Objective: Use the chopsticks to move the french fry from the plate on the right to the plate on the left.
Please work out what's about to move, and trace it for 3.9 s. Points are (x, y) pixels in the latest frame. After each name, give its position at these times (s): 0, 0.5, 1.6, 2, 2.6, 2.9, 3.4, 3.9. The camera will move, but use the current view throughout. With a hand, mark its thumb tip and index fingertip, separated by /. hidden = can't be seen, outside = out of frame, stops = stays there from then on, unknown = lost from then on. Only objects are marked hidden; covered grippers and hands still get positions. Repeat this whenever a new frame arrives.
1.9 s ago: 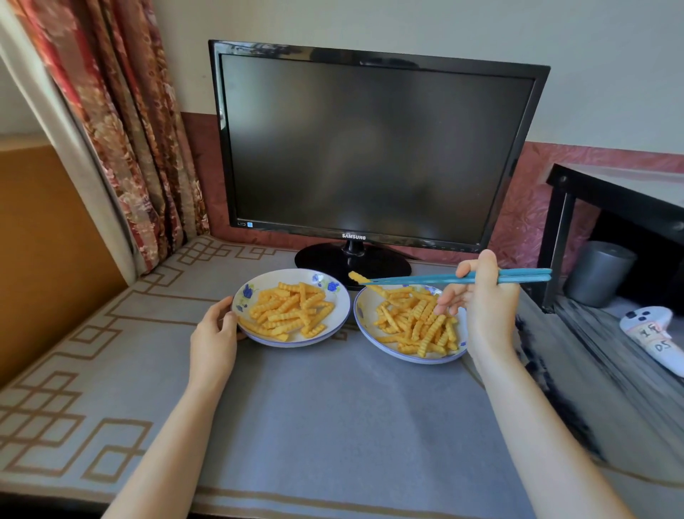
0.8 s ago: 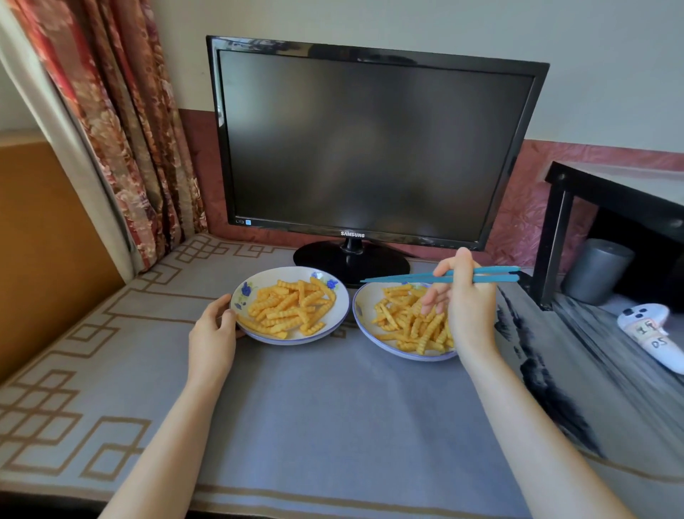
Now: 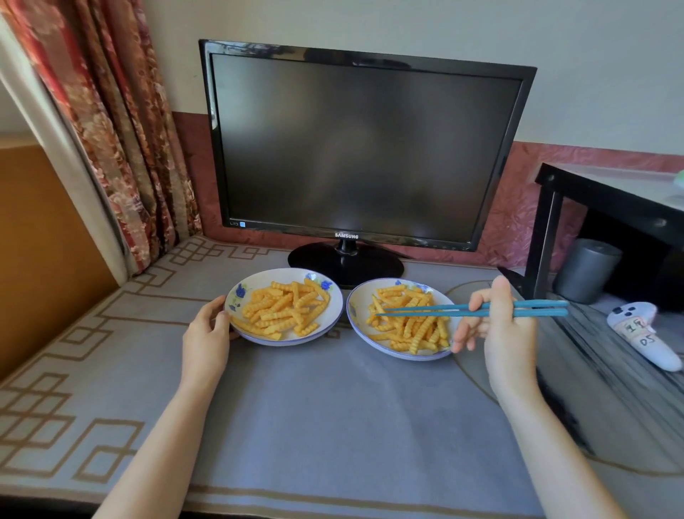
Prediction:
blue chopsticks: (473, 310) (391, 273) (472, 296) (462, 296) (358, 264) (346, 270) (429, 277) (439, 305)
crinkle-cut french fry: (378, 307) (323, 276) (310, 285) stops
crinkle-cut french fry: hidden hidden (378, 312) (365, 308) (288, 274) (283, 283) (289, 281) (289, 281)
right hand: (498, 279)/(473, 310) (409, 247)/(385, 274) (493, 263)/(468, 294) (486, 266)/(462, 294) (379, 239)/(356, 263) (361, 247)/(340, 268) (448, 251)/(426, 277) (448, 274)/(433, 308)

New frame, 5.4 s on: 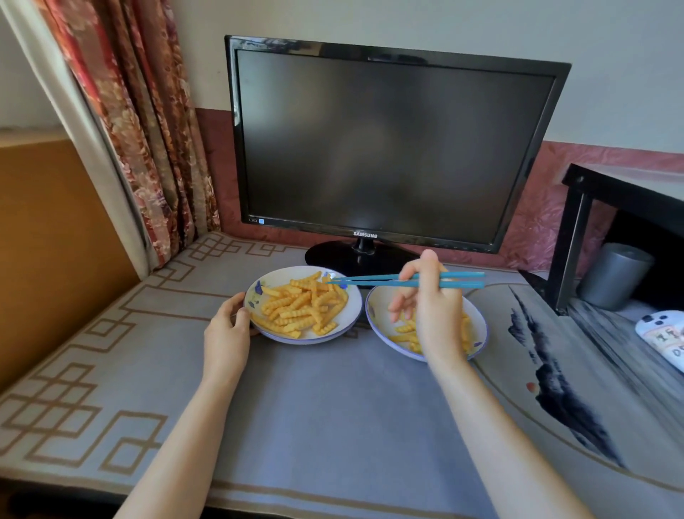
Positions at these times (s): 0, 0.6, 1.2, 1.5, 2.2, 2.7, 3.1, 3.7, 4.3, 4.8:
blue chopsticks: (406, 280) (469, 297) (460, 295) (432, 283) (370, 291) (494, 311) (553, 325) (532, 319) (509, 315) (490, 312)
short crinkle-cut french fry: hidden (393, 308) (384, 295) (344, 277) (291, 291) hidden hidden hidden hidden hidden
right hand: (426, 255)/(405, 282) (486, 267)/(462, 296) (486, 271)/(455, 295) (458, 260)/(428, 285) (388, 265)/(370, 293) (520, 283)/(490, 311) (580, 299)/(548, 324) (555, 293)/(524, 319) (528, 287)/(504, 316) (504, 280)/(482, 311)

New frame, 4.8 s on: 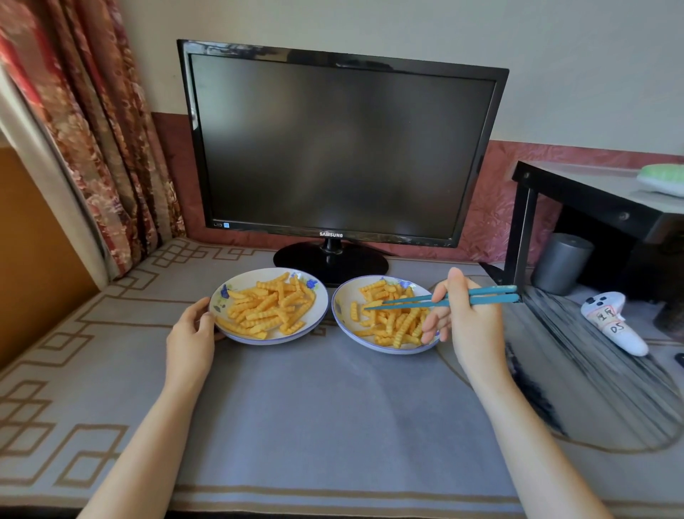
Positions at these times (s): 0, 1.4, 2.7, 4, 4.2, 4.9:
blue chopsticks: (442, 301) (344, 283) (412, 290) (413, 305) (417, 307) (375, 309)
long crinkle-cut french fry: (375, 305) (263, 299) (268, 295) stops
crinkle-cut french fry: hidden hidden (332, 292) (297, 309) stops
crinkle-cut french fry: (354, 311) (354, 311) (354, 311) (352, 307) (351, 307) (276, 325)
right hand: (454, 270)/(436, 300) (365, 259)/(346, 285) (434, 264)/(409, 293) (426, 280)/(410, 308) (434, 279)/(413, 307) (394, 281)/(377, 312)

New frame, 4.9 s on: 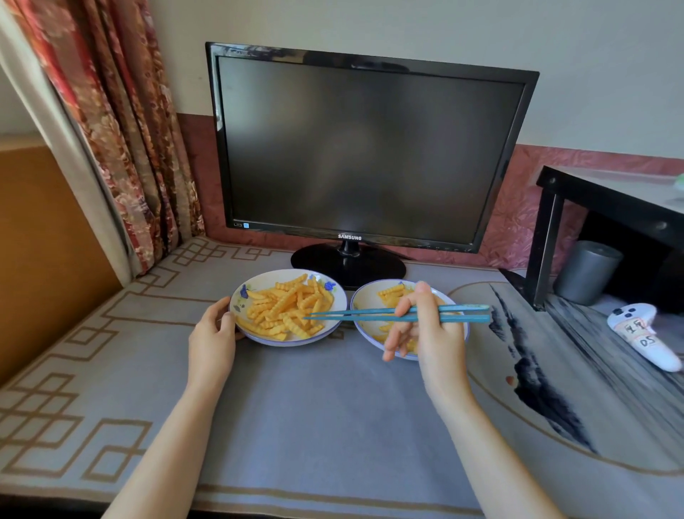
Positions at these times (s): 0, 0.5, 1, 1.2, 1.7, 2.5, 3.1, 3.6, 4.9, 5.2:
blue chopsticks: (399, 315) (477, 314) (462, 307) (469, 304) (405, 296) (455, 304) (447, 294) (396, 279) (472, 313) (469, 310)
short crinkle-cut french fry: hidden (391, 316) (391, 316) (383, 312) (320, 287) hidden hidden hidden hidden hidden
crinkle-cut french fry: hidden hidden hidden hidden hidden (390, 319) (367, 303) (313, 285) (309, 290) (309, 290)
right hand: (418, 286)/(401, 318) (495, 283)/(475, 314) (464, 273)/(450, 313) (482, 269)/(460, 305) (431, 271)/(405, 298) (467, 273)/(450, 305) (469, 266)/(445, 294) (420, 254)/(398, 281) (487, 281)/(472, 315) (481, 274)/(465, 309)

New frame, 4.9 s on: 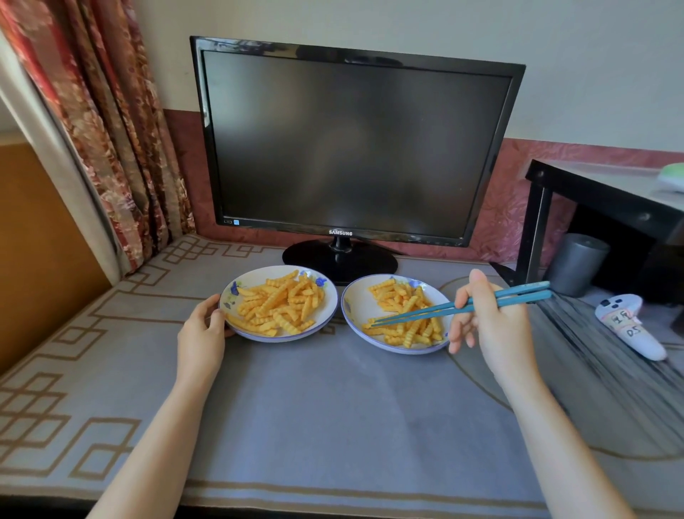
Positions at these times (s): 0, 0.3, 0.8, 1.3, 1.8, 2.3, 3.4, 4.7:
blue chopsticks: (460, 306) (456, 303) (451, 301) (418, 283) (429, 297) (466, 312) (462, 304) (451, 312)
short crinkle-cut french fry: (372, 322) (372, 322) (370, 320) (329, 291) (299, 298) stops
long crinkle-cut french fry: hidden hidden hidden (383, 314) (383, 314) (383, 314) (375, 301) (364, 307)
right hand: (474, 274)/(459, 307) (467, 267)/(452, 302) (462, 266)/(447, 301) (440, 252)/(418, 284) (451, 274)/(432, 298) (480, 283)/(462, 311) (483, 278)/(460, 306) (463, 284)/(445, 311)

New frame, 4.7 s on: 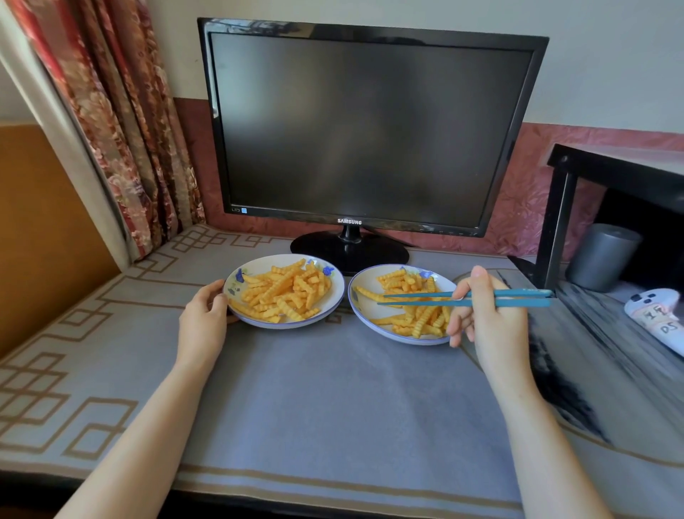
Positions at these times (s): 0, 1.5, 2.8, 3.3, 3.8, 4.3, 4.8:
blue chopsticks: (464, 299) (460, 285) (483, 287) (421, 286) (436, 285) (483, 286) (465, 285)
long crinkle-cut french fry: (372, 295) (301, 298) stops
crinkle-cut french fry: hidden hidden (388, 284) (317, 276) (305, 275) stops
right hand: (477, 269)/(458, 297) (481, 256)/(457, 284) (506, 253)/(478, 288) (453, 258)/(427, 288) (461, 260)/(435, 285) (507, 260)/(478, 285) (485, 258)/(459, 283)

